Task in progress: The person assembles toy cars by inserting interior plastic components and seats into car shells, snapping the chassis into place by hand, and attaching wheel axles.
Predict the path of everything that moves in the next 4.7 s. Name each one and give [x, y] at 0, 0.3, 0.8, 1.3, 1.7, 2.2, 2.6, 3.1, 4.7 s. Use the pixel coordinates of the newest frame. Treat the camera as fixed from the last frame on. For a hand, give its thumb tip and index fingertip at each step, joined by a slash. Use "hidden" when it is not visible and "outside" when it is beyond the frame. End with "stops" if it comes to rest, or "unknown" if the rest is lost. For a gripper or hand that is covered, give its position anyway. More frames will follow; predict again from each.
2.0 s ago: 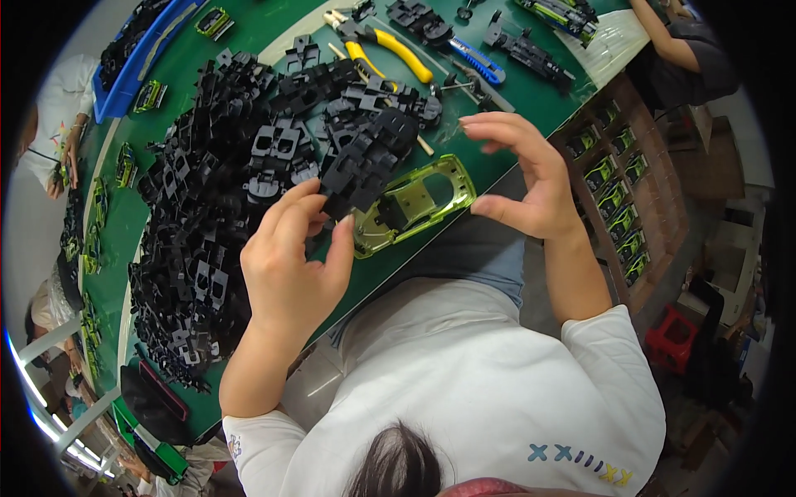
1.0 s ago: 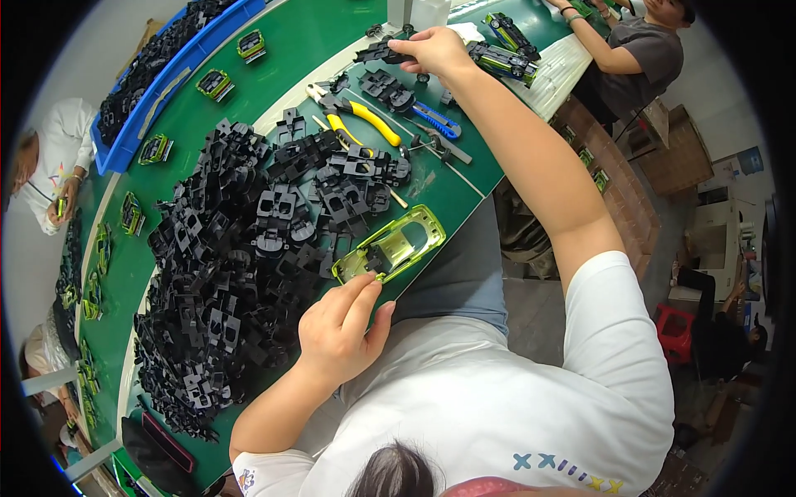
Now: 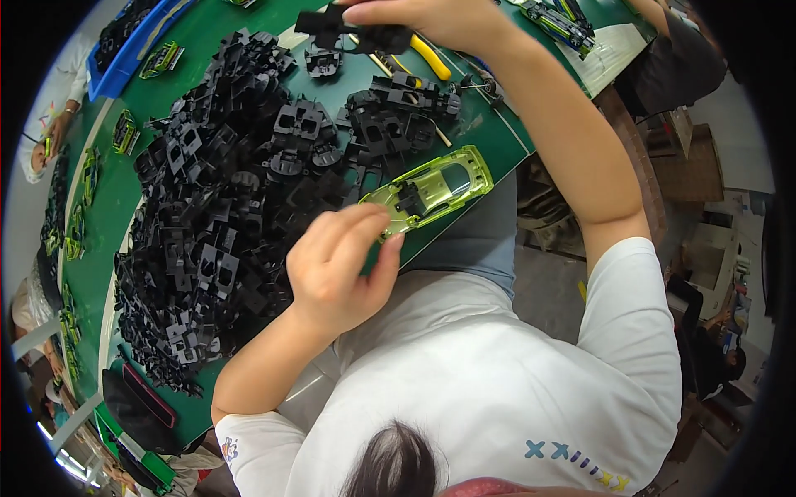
black plastic seat insert: [352, 30] [399, 216] [414, 207] [419, 193] [420, 192] stops
left hand: [388, 233]/[382, 219] [408, 245]/[384, 185] [398, 250]/[370, 190] [407, 236]/[387, 170] [408, 236]/[390, 170] [405, 227]/[393, 173] [418, 237]/[413, 186] [420, 241]/[415, 184] [411, 233]/[410, 181]
right hand: [349, 18]/[343, 13] [421, 213]/[414, 192] [424, 143]/[425, 122] [507, 122]/[499, 116] [486, 150]/[482, 144] [466, 185]/[467, 166] [456, 174]/[466, 165] [454, 161]/[469, 155] [448, 156]/[468, 154]

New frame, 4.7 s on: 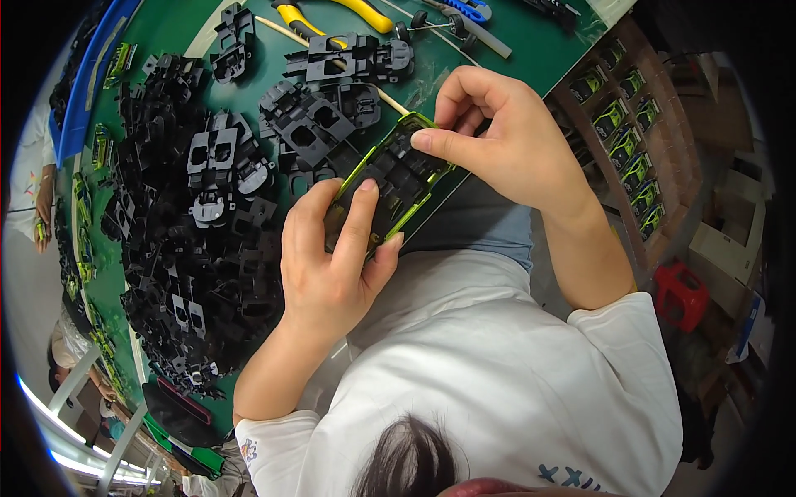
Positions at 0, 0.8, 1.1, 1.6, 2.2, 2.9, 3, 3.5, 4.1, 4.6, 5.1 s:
lime green toy car shell: [393, 183] [397, 186] [402, 180] [408, 174] [402, 178] [408, 182] [408, 182] [407, 190] [361, 222] [395, 267] [399, 277]
black plastic seat insert: [393, 181] [389, 180] [388, 181] [393, 178] [397, 174] [397, 182] [395, 182] [395, 195] [352, 253] [383, 295] [384, 296]
left hand: [384, 236]/[368, 182] [384, 248]/[333, 191] [372, 250]/[358, 204] [367, 245]/[360, 202] [363, 250]/[367, 210] [363, 250]/[369, 213] [366, 252]/[370, 215] [357, 248]/[365, 210] [348, 276]/[338, 219] [373, 299]/[362, 238] [367, 296]/[366, 252]
right hand: [416, 140]/[446, 130] [434, 148]/[448, 131] [420, 214]/[408, 177] [413, 217]/[386, 185] [413, 214]/[397, 199] [420, 210]/[403, 205] [423, 209]/[404, 205] [432, 201]/[384, 153] [373, 289]/[389, 202] [404, 287]/[387, 246] [404, 292]/[389, 255]

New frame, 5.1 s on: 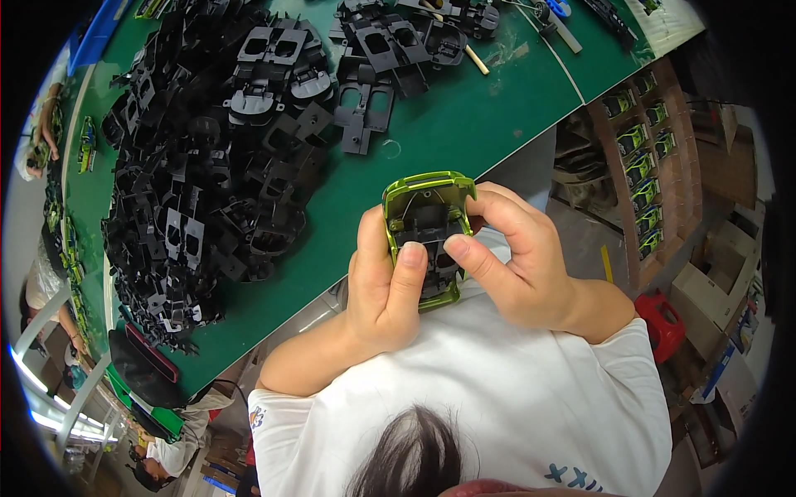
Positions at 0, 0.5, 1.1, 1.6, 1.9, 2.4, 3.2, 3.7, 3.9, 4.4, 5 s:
lime green toy car shell: [427, 239] [423, 233] [422, 228] [439, 234] [457, 251] [459, 257] [451, 247] [422, 205] [421, 187] [423, 193] [479, 158]
black plastic seat insert: [428, 246] [425, 242] [425, 241] [436, 244] [450, 259] [451, 265] [444, 256] [419, 216] [421, 197] [420, 201] [463, 162]
left hand: [412, 242]/[413, 196] [406, 243]/[404, 193] [397, 237]/[411, 185] [443, 243]/[430, 196] [457, 266]/[452, 226] [466, 273]/[468, 238] [456, 266]/[452, 223] [365, 169]/[431, 158] [357, 157]/[427, 140] [367, 153]/[427, 139] [356, 160]/[357, 118]
right hand: [451, 244]/[441, 202] [446, 240]/[442, 195] [444, 231]/[444, 182] [468, 229]/[463, 143] [463, 254]/[447, 194] [464, 243]/[462, 217] [459, 221]/[450, 189] [535, 123]/[506, 121] [531, 128]/[507, 121] [518, 162]/[517, 108] [512, 160]/[483, 97]

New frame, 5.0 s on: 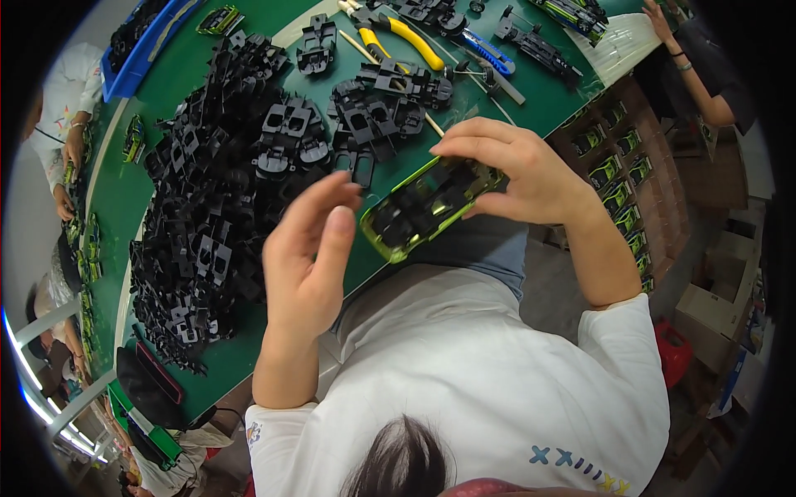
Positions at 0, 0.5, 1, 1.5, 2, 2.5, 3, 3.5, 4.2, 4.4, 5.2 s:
lime green toy car shell: [432, 201] [431, 175] stops
black plastic seat insert: [423, 206] [425, 176] stops
metal axle with two black wheels: [478, 77] [478, 77] [483, 78] [424, 174] [400, 199] [486, 155] [476, 155] stops
metal axle with two black wheels: [468, 72] [468, 72] [472, 79] [415, 154] [391, 210] [347, 207] [371, 217] [414, 186] [402, 190] stops
left hand: [342, 207]/[345, 177] [365, 219]/[356, 191] [380, 211]/[375, 186] [311, 173]/[387, 139] [332, 187]/[394, 167] [332, 216]/[326, 169] [419, 245]/[351, 170] [443, 212]/[410, 131] [412, 224]/[381, 147] [405, 226]/[378, 155] [402, 224]/[375, 158]
right hand: [471, 204]/[438, 155] [479, 167]/[469, 116] [493, 102]/[489, 89] [453, 203]/[458, 178] [430, 218]/[423, 198] [495, 184]/[499, 167] [488, 186]/[490, 162] [496, 177]/[502, 152] [496, 177]/[500, 129] [489, 183]/[476, 119] [480, 180]/[458, 120]

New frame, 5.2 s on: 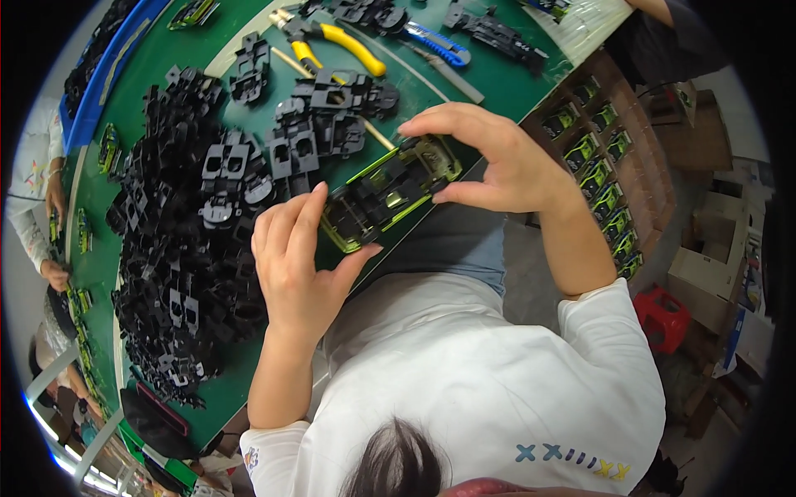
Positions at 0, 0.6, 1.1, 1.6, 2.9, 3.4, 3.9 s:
black toy car chassis: [496, 37] [496, 37] [506, 33] [534, 60] [382, 195] [382, 199] [389, 195]
left hand: [364, 246]/[322, 187] [361, 244]/[319, 184] [373, 249]/[315, 177] [369, 249]/[314, 183] [370, 246]/[309, 175] [371, 247]/[314, 175] [367, 248]/[372, 194]
right hand: [441, 190]/[406, 132] [512, 54]/[514, 12] [515, 67]/[516, 20] [501, 61]/[538, 39] [439, 197]/[406, 170] [429, 212]/[389, 180] [450, 211]/[412, 181]

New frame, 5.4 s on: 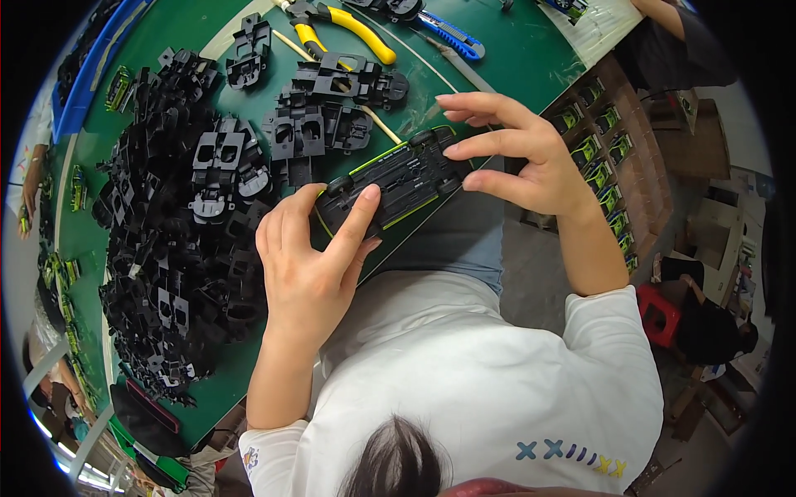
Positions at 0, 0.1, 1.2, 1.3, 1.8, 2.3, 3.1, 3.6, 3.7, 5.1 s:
lime green toy car shell: [392, 184] [393, 185] [413, 281] [403, 278] [403, 280] [400, 281] [403, 285] [408, 288] [411, 287] [374, 235]
metal axle with two black wheels: [435, 162] [437, 163] [419, 246] [402, 253] [405, 263] [401, 258] [403, 269] [408, 274] [414, 270] [373, 226]
metal axle with two black wheels: [354, 209] [357, 209] [408, 334] [402, 327] [405, 324] [406, 326] [407, 329] [409, 333] [410, 332] hidden
black toy car chassis: [394, 185] [396, 186] [413, 284] [402, 281] [402, 285] [400, 285] [402, 290] [407, 292] [412, 292] [377, 244]
left hand: [362, 241]/[374, 192] [363, 241]/[375, 192] [421, 312]/[411, 239] [413, 305]/[401, 246] [408, 294]/[402, 258] [408, 288]/[400, 264] [407, 298]/[399, 259] [412, 298]/[401, 266] [415, 301]/[404, 267] [403, 246]/[372, 215]
right hand: [466, 187]/[447, 150] [468, 187]/[448, 153] [419, 284]/[398, 217] [411, 276]/[389, 223] [405, 253]/[390, 236] [405, 276]/[385, 231] [422, 267]/[396, 240] [419, 279]/[397, 249] [419, 284]/[397, 254] [357, 263]/[366, 172]

